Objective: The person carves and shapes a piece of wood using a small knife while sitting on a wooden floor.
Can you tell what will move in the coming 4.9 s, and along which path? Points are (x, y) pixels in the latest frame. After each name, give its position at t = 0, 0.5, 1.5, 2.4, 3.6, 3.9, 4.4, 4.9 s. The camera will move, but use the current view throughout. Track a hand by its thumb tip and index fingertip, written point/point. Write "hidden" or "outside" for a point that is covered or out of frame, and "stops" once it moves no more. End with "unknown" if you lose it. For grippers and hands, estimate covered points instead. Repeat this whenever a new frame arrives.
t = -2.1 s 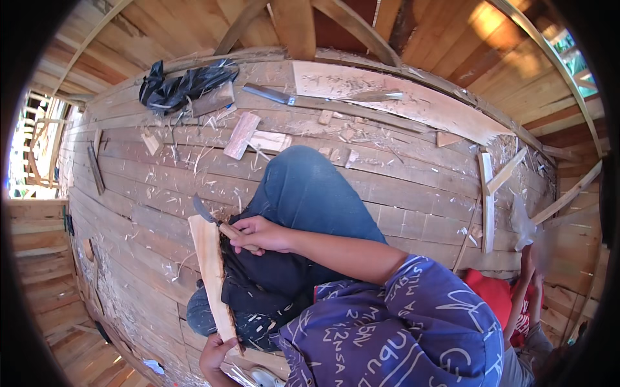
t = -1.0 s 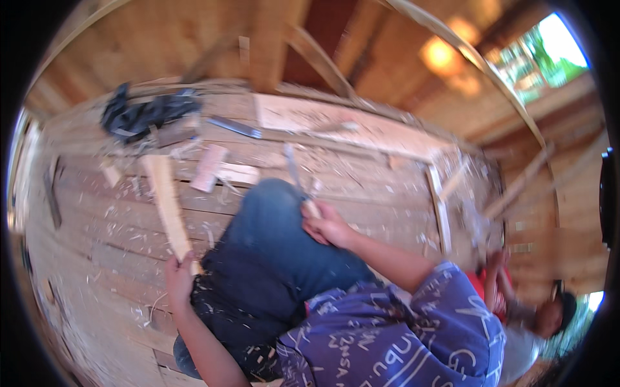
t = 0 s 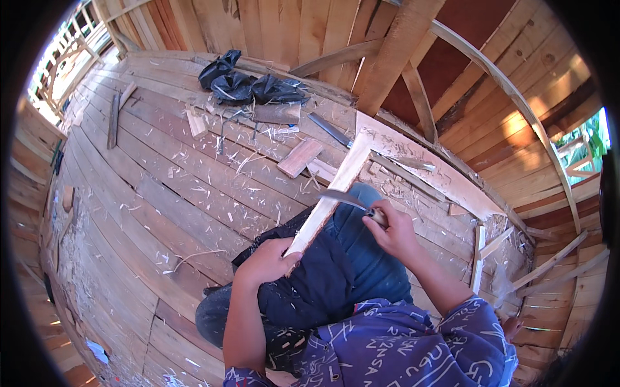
tapered piece of pale wood: (331, 198) (335, 198) (348, 187) (438, 245) (247, 287) (251, 283) (251, 281) (257, 276)
curved knife with wooden handle: (360, 205) (351, 200) (460, 227) (456, 240) (266, 313) (264, 292) (255, 270) (259, 234)
left hand: (299, 253)/(298, 251) (312, 266)/(309, 259) (326, 247)/(325, 251) (409, 287)/(406, 285) (267, 369)/(262, 367) (270, 361)/(266, 359) (274, 356)/(269, 350) (272, 355)/(265, 350)
right hand: (366, 219)/(373, 209) (362, 209)/(373, 205) (447, 233)/(443, 244) (441, 246)/(433, 248) (285, 317)/(288, 304) (280, 294)/(287, 280) (276, 279)/(277, 266) (280, 246)/(288, 233)

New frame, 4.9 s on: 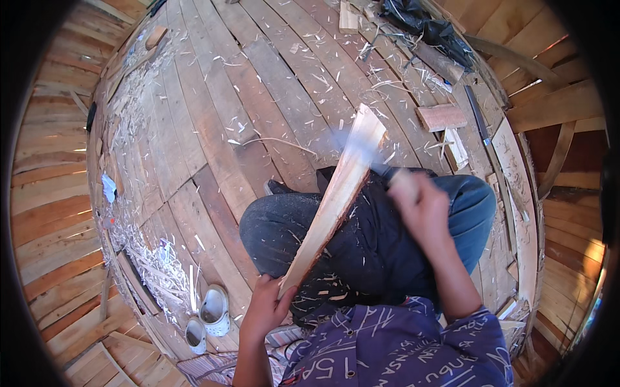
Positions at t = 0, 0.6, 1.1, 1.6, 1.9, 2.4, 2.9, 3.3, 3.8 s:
curved knife with wooden handle: (376, 163) (365, 172) (345, 217) (353, 219) (343, 236) (345, 227) (383, 185) (386, 174) (345, 214)
right hand: (391, 191)/(405, 182) (392, 201)/(410, 195) (393, 215)/(410, 206) (387, 239)/(402, 227) (384, 244)/(398, 233) (379, 252)/(395, 243) (396, 235)/(413, 232) (413, 211)/(428, 212) (377, 230)/(382, 213)

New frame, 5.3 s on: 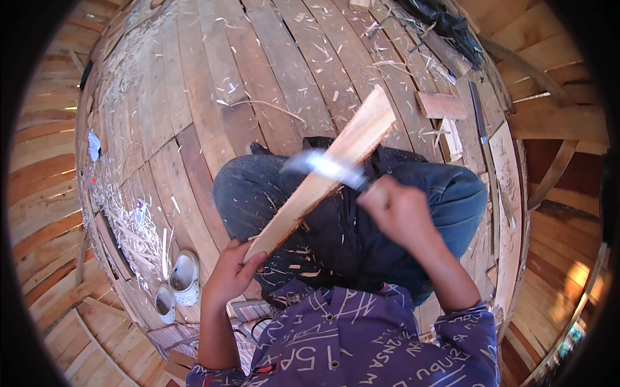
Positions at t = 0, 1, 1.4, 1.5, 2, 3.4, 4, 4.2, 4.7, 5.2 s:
curved knife with wooden handle: (351, 177) (373, 136) (357, 166) (343, 175) (374, 134) (372, 141) (367, 138) (371, 133) (380, 133) (332, 176)
right hand: (365, 196)/(382, 190) (375, 164)/(394, 165) (367, 184)/(384, 180) (355, 194)/(369, 190) (376, 161)/(382, 171) (377, 163)/(387, 168) (373, 158)/(386, 164) (379, 152)/(387, 157) (386, 152)/(393, 156) (350, 187)/(364, 181)

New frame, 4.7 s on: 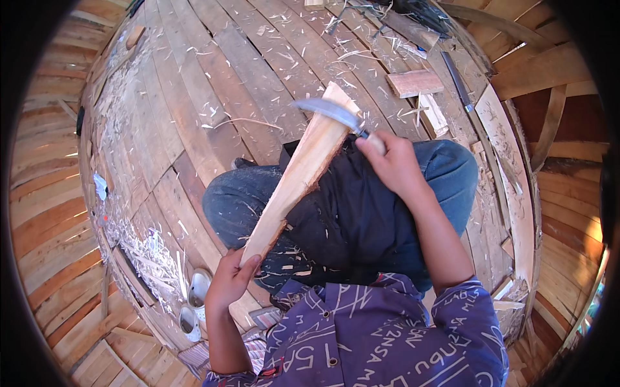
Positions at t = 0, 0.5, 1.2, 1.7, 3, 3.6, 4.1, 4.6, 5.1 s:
curved knife with wooden handle: (352, 125) (313, 176) (335, 150) (344, 136) (343, 126) (341, 118) (344, 123) (361, 105) (335, 137)
right hand: (360, 142)/(371, 145) (330, 183)/(346, 175) (350, 161)/(365, 159) (348, 156)/(364, 159) (353, 136)/(357, 158) (349, 134)/(363, 149) (357, 130)/(364, 160) (365, 125)/(376, 135) (350, 153)/(360, 144)

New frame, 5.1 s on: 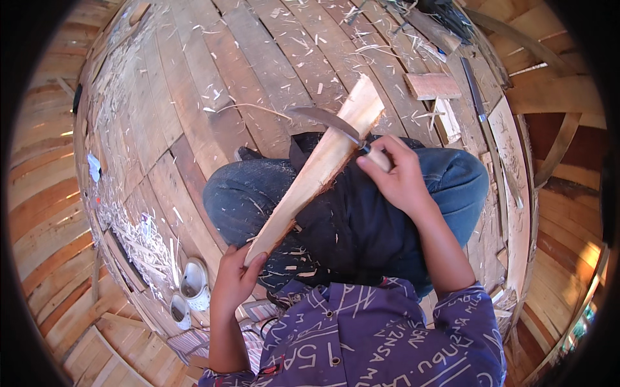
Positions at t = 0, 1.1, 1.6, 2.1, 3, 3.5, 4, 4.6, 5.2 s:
curved knife with wooden handle: (352, 135) (337, 183) (331, 193) (339, 176) (360, 149) (356, 163) (341, 182) (352, 162) (355, 153)
right hand: (367, 155)/(377, 145) (366, 189)/(357, 183) (362, 192)/(357, 193) (368, 181)/(365, 188) (368, 182)/(366, 192) (372, 182)/(363, 182) (371, 188)/(366, 193) (375, 176)/(368, 182) (361, 189)/(362, 200)

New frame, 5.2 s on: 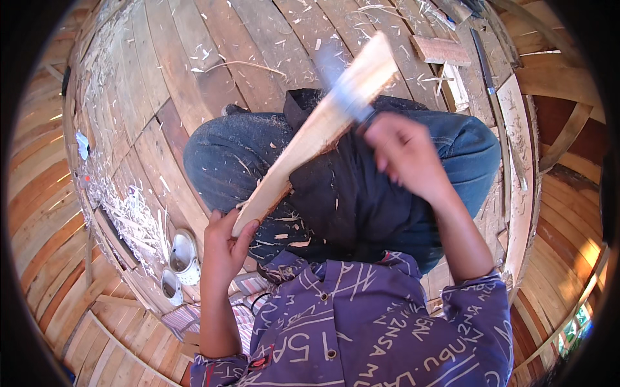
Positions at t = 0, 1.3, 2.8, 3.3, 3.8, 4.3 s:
tapered piece of pale wood: (317, 134) (319, 130) (311, 125) stops
curved knife with wooden handle: (356, 106) (386, 91) (373, 84) (340, 109) (355, 109) (322, 131)
right hand: (362, 147)/(363, 161) (390, 126)/(401, 116) (391, 103)/(381, 120) (356, 136)/(359, 125) (364, 136)/(373, 128) (345, 135)/(364, 136)

